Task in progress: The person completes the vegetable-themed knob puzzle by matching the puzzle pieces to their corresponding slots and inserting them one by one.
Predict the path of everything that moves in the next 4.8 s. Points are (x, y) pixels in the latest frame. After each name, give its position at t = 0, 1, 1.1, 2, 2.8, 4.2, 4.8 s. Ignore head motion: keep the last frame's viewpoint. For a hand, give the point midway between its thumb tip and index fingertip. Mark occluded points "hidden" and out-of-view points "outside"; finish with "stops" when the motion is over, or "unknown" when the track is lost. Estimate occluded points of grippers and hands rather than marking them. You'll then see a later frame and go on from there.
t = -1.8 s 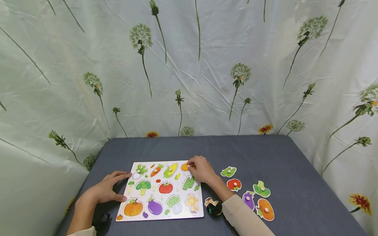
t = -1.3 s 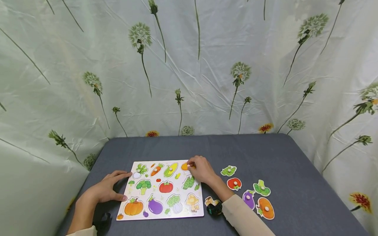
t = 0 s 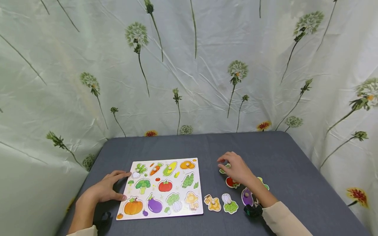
green broccoli puzzle piece: (262, 184) (262, 184) (262, 184) (259, 185) (259, 183) (218, 170) (185, 171)
right hand: (217, 166) (258, 176) (260, 178) (258, 188) (258, 185) (217, 173) (183, 174)

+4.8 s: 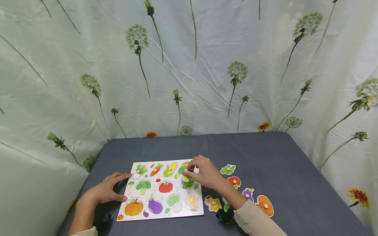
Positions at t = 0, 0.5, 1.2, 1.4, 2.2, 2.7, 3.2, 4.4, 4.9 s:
green broccoli puzzle piece: (185, 172) (169, 173) (153, 180) (151, 181) (143, 186) stops
right hand: (183, 175) (167, 176) (151, 182) (149, 184) (142, 188) (139, 189) (139, 188) (151, 181) (179, 175)

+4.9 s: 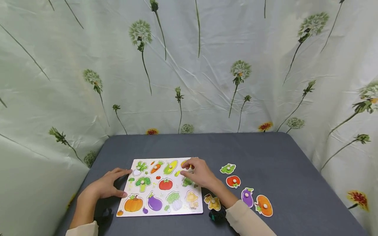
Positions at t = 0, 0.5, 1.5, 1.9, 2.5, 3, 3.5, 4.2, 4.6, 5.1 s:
red tomato puzzle piece: (233, 182) (233, 182) (233, 181) (233, 181) (233, 179) (220, 174) (203, 176) (182, 177) (173, 179) (166, 184)
right hand: (180, 173) (208, 170) (232, 183) (234, 184) (232, 180) (219, 176) (200, 178) (179, 178) (169, 180) (163, 183)

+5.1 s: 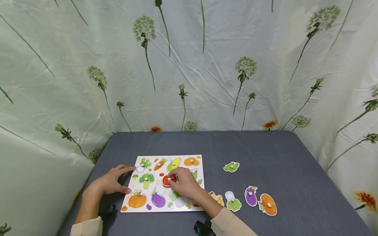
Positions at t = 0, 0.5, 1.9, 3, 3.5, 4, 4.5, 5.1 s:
right hand: (166, 181) (165, 182) (175, 178) (213, 167) (225, 166) (231, 169) stops

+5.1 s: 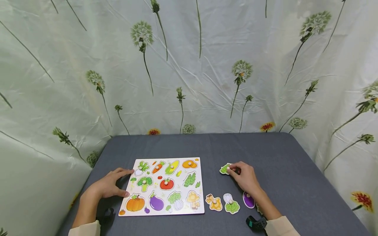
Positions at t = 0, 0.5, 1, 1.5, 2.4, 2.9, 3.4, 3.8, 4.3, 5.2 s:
green pea pod puzzle piece: (227, 169) (220, 169) (209, 172) (196, 176) (189, 179) stops
right hand: (228, 171) (220, 172) (208, 175) (196, 178) (188, 181) (188, 182) (188, 181) (191, 179) (209, 178) (243, 191)

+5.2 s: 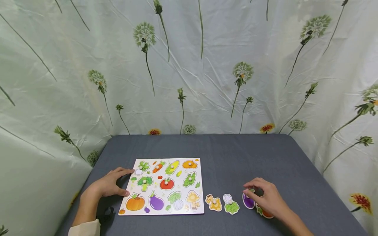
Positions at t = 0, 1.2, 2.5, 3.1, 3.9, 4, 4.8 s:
orange pumpkin puzzle piece: (265, 210) (266, 207) (252, 194) (233, 184) (207, 184) (203, 184) (170, 189)
right hand: (243, 192) (265, 210) (251, 198) (231, 188) (204, 187) (200, 186) (166, 192)

